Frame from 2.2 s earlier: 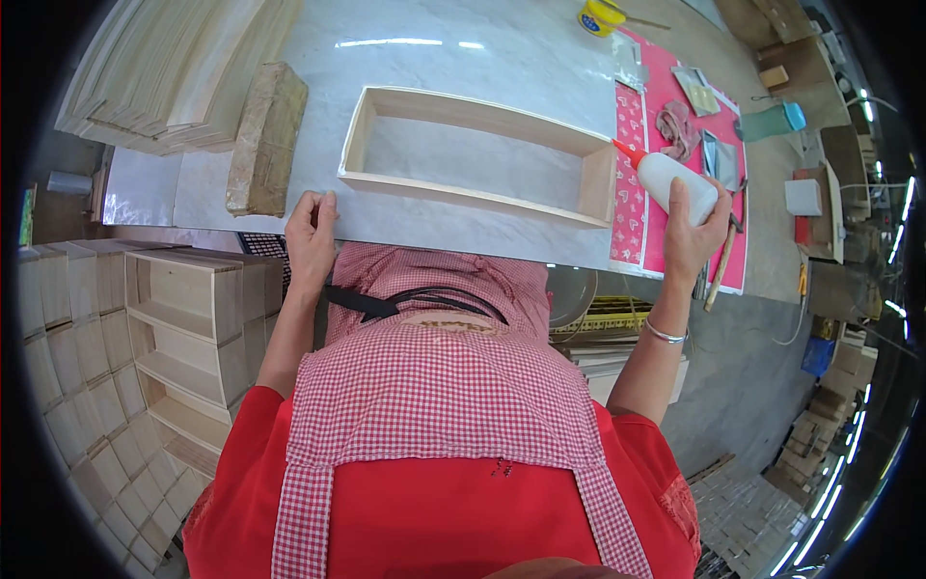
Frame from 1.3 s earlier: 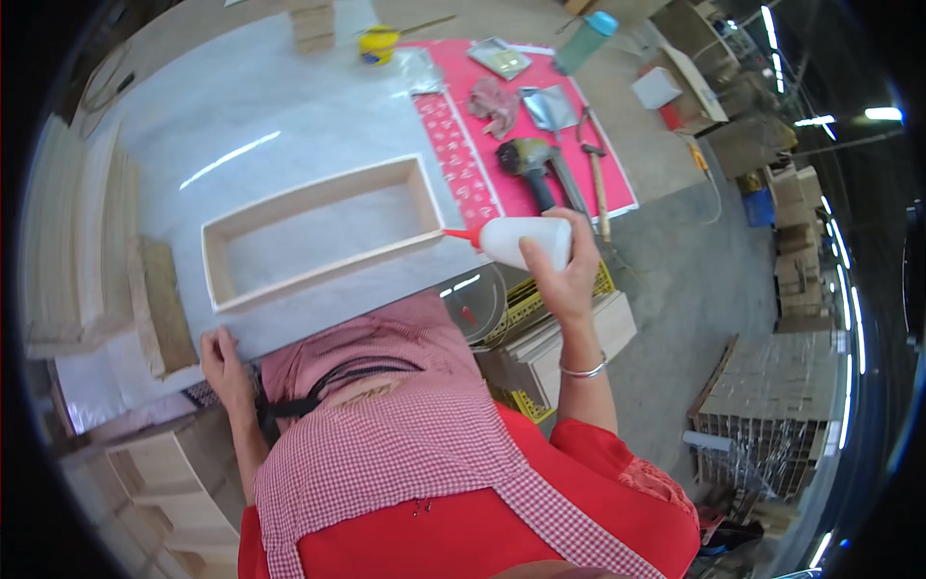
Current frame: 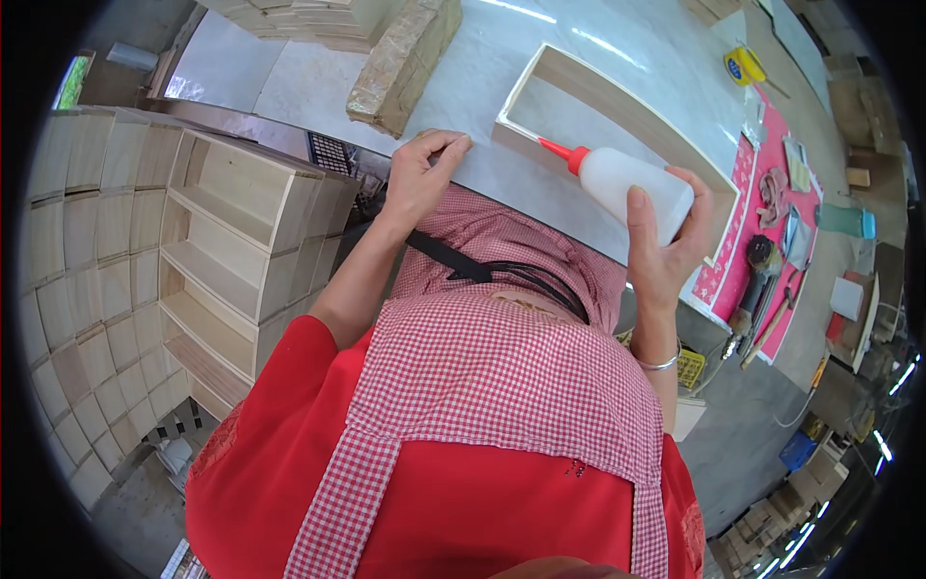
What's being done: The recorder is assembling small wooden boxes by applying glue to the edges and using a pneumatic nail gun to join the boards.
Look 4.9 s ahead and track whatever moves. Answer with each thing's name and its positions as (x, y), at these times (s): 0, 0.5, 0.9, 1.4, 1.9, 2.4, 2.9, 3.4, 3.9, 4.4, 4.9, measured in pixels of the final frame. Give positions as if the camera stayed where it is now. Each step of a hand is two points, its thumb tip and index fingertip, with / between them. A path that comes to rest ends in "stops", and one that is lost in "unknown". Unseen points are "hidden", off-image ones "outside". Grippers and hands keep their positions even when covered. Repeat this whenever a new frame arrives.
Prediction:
white glue bottle with red nozzle: (631, 190) (700, 266) (731, 314) (744, 324) (759, 191) (752, 180) stops
thin wooden bottom panel: (683, 414) (683, 414) (683, 414) (683, 414) (683, 414) (683, 414) (660, 419) (661, 431) (707, 189) (605, 128) (615, 139)
left hand: (463, 142)/(465, 144) (460, 141)/(460, 140) (452, 134)/(452, 140) (451, 130)/(450, 139) (435, 135)/(433, 147) (414, 109)/(410, 126) (416, 105)/(411, 126) (434, 111)/(433, 127) (469, 145)/(462, 120) (494, 134)/(484, 109) (487, 128)/(477, 111)
right hand: (634, 189)/(671, 169) (704, 264)/(732, 257) (734, 314)/(756, 314) (751, 324)/(764, 325) (752, 187)/(765, 206) (762, 200)/(764, 201) (653, 402)/(645, 432) (656, 411)/(645, 439) (695, 280)/(757, 208) (668, 215)/(670, 113) (651, 205)/(659, 115)

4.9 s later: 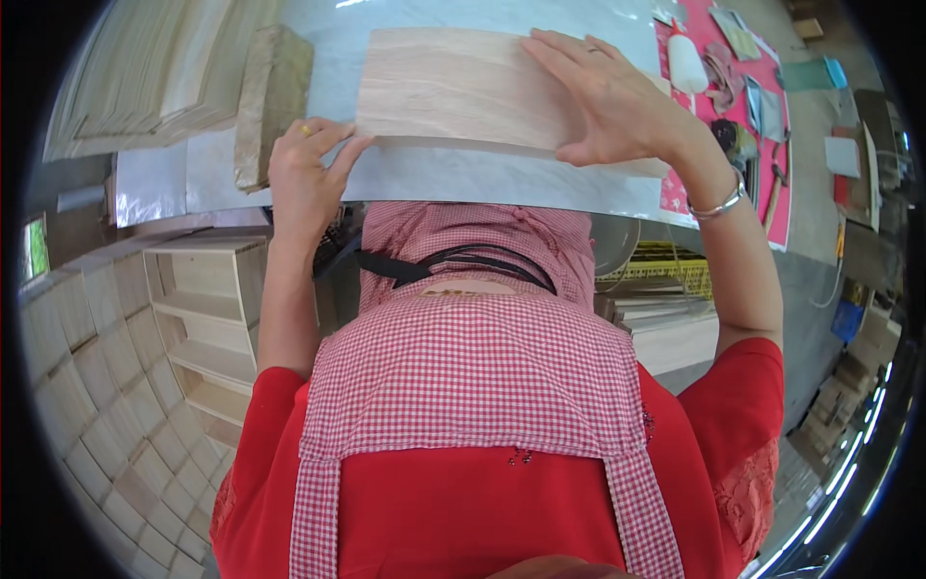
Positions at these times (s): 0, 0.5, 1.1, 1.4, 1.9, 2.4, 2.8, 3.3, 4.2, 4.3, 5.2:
rectangular wooden box frame: (489, 113) (489, 113) (489, 113) (489, 113) (489, 113) (505, 112) (511, 113) (511, 113) (536, 105) (535, 105) (514, 93)
thin wooden bottom panel: (489, 90) (507, 95) (529, 97) (532, 96) (539, 98) (515, 95) (512, 94) (511, 95) (513, 89) (511, 89) (467, 85)
pneumatic nail gun: (736, 152) (736, 152) (736, 152) (736, 152) (734, 160) (764, 193) (735, 234) (731, 226) (697, 183) (696, 181) (590, 163)
left hand: (365, 140)/(351, 129) (356, 141)/(344, 130) (348, 142)/(337, 128) (343, 147)/(334, 130) (577, 156)/(576, 84) (612, 158)/(619, 97) (620, 161)/(630, 101) (619, 161)/(634, 101) (481, 140)/(464, 68) (480, 140)/(463, 68) (426, 146)/(426, 77)
right hand: (571, 136)/(532, 40) (616, 110)/(625, 61) (659, 181)/(664, 177) (652, 184)/(658, 183) (712, 177)/(741, 169) (746, 197)/(752, 200) (712, 249)/(721, 247) (713, 243)/(718, 245) (673, 207)/(686, 202) (672, 206)/(684, 201) (567, 205)/(583, 176)

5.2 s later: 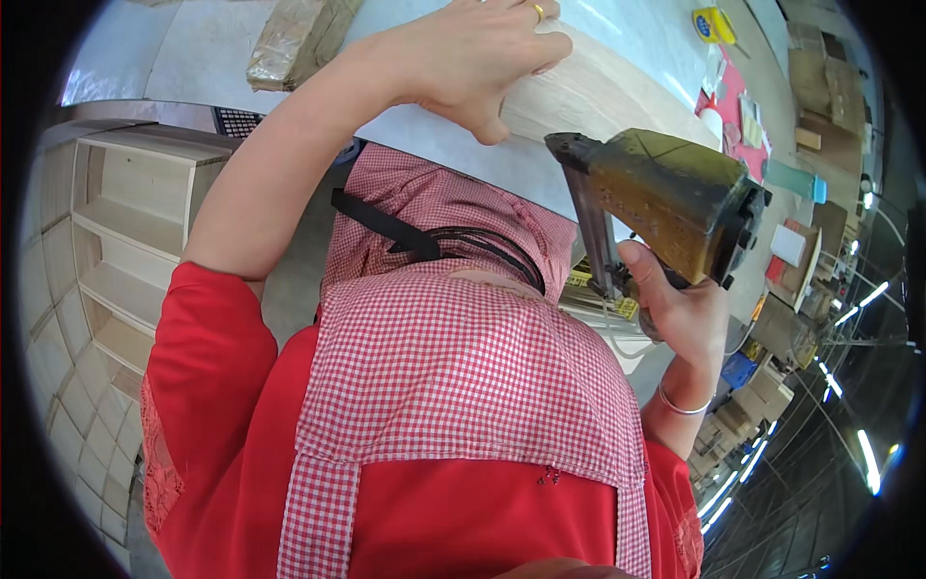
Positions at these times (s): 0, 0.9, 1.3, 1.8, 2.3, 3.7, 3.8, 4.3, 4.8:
rectangular wooden box frame: (579, 101) (595, 104) (574, 77) (565, 104) (565, 111) (569, 130) (568, 128) (568, 132) (616, 153)
thin wooden bottom panel: (586, 90) (603, 96) (599, 77) (589, 105) (588, 113) (584, 122) (582, 120) (584, 125) (626, 147)
pneumatic nail gun: (658, 214) (622, 210) (691, 261) (666, 302) (673, 290) (716, 284) (714, 289) (704, 291) (702, 281)
left hand: (503, 121)/(537, 53) (486, 136)/(533, 39) (543, 190)/(534, 126) outside outside (542, 141)/(548, 81) (574, 134)/(601, 81) (567, 154)/(606, 97) (596, 186)/(630, 119)
right hand: (629, 242)/(644, 220) (592, 240)/(614, 214) (663, 278)/(690, 256) (637, 324)/(663, 295) (640, 317)/(668, 283) (695, 294)/(700, 295) (693, 299)/(697, 299) (681, 304)/(687, 301) (677, 292)/(687, 282)

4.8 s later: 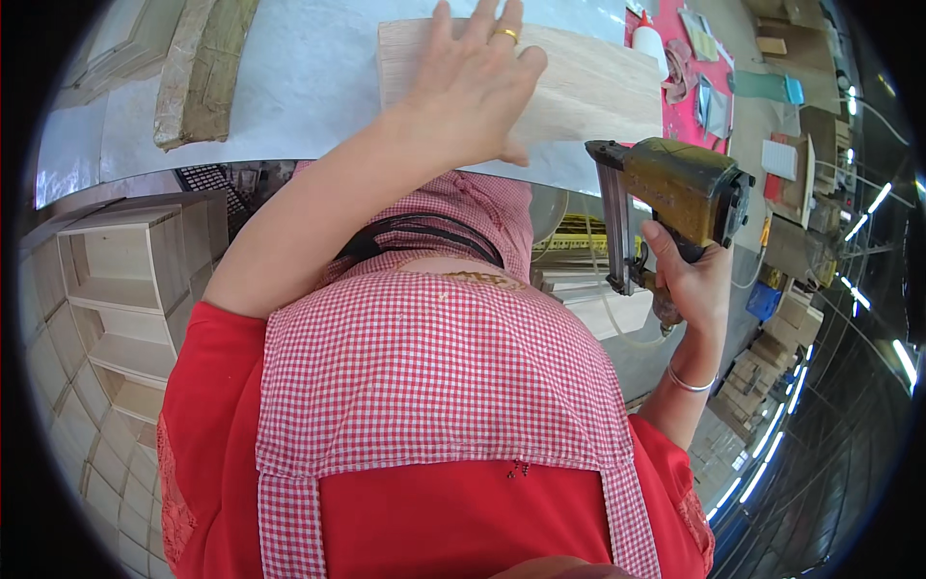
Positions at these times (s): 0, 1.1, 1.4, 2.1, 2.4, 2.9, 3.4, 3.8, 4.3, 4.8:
rectangular wooden box frame: (528, 93) (499, 90) (496, 89) (481, 76) (473, 65) (480, 63) (472, 56) (454, 35) (450, 34) (458, 35)
thin wooden bottom panel: (531, 81) (518, 73) (514, 72) (497, 55) (482, 44) (487, 43) (492, 77) (472, 56) (445, 47) (454, 47)
pneumatic nail gun: (670, 206) (581, 196) (549, 190) (558, 131) (534, 102) (535, 95) (761, 173) (702, 159) (681, 146) (694, 167)
left hand: (518, 133)/(529, 51) (419, 153)/(412, 31) (427, 152)/(420, 29) (441, 158)/(393, 26) (443, 157)/(392, 23) (443, 159)/(392, 24) (360, 93)/(322, 63) (317, 111)/(308, 94) (349, 130)/(420, 168) (385, 81)/(375, 74)
right hand: (645, 225)/(657, 212) (565, 240)/(582, 210) (529, 238)/(550, 201) (531, 188)/(556, 156) (511, 159)/(537, 136) (522, 151)/(545, 135) (736, 175)/(747, 168) (685, 182)/(709, 165) (664, 154)/(689, 152) (499, 102)/(506, 78)

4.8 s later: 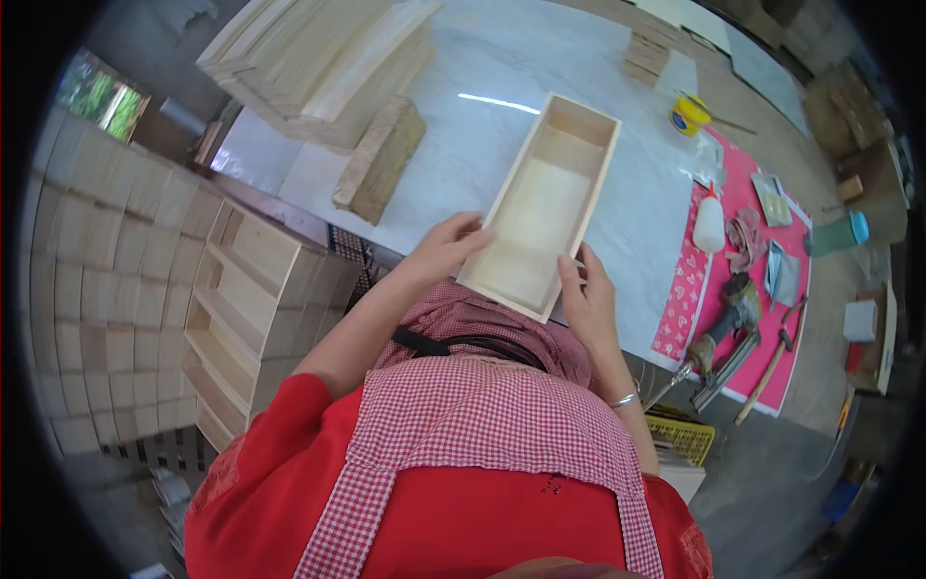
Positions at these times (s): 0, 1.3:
rectangular wooden box frame: (543, 206) (228, 430)
thin wooden bottom panel: (538, 214) (227, 427)
left hand: (485, 229)/(484, 223) (244, 464)/(234, 457)
right hand: (563, 262)/(578, 245) (406, 302)/(400, 273)

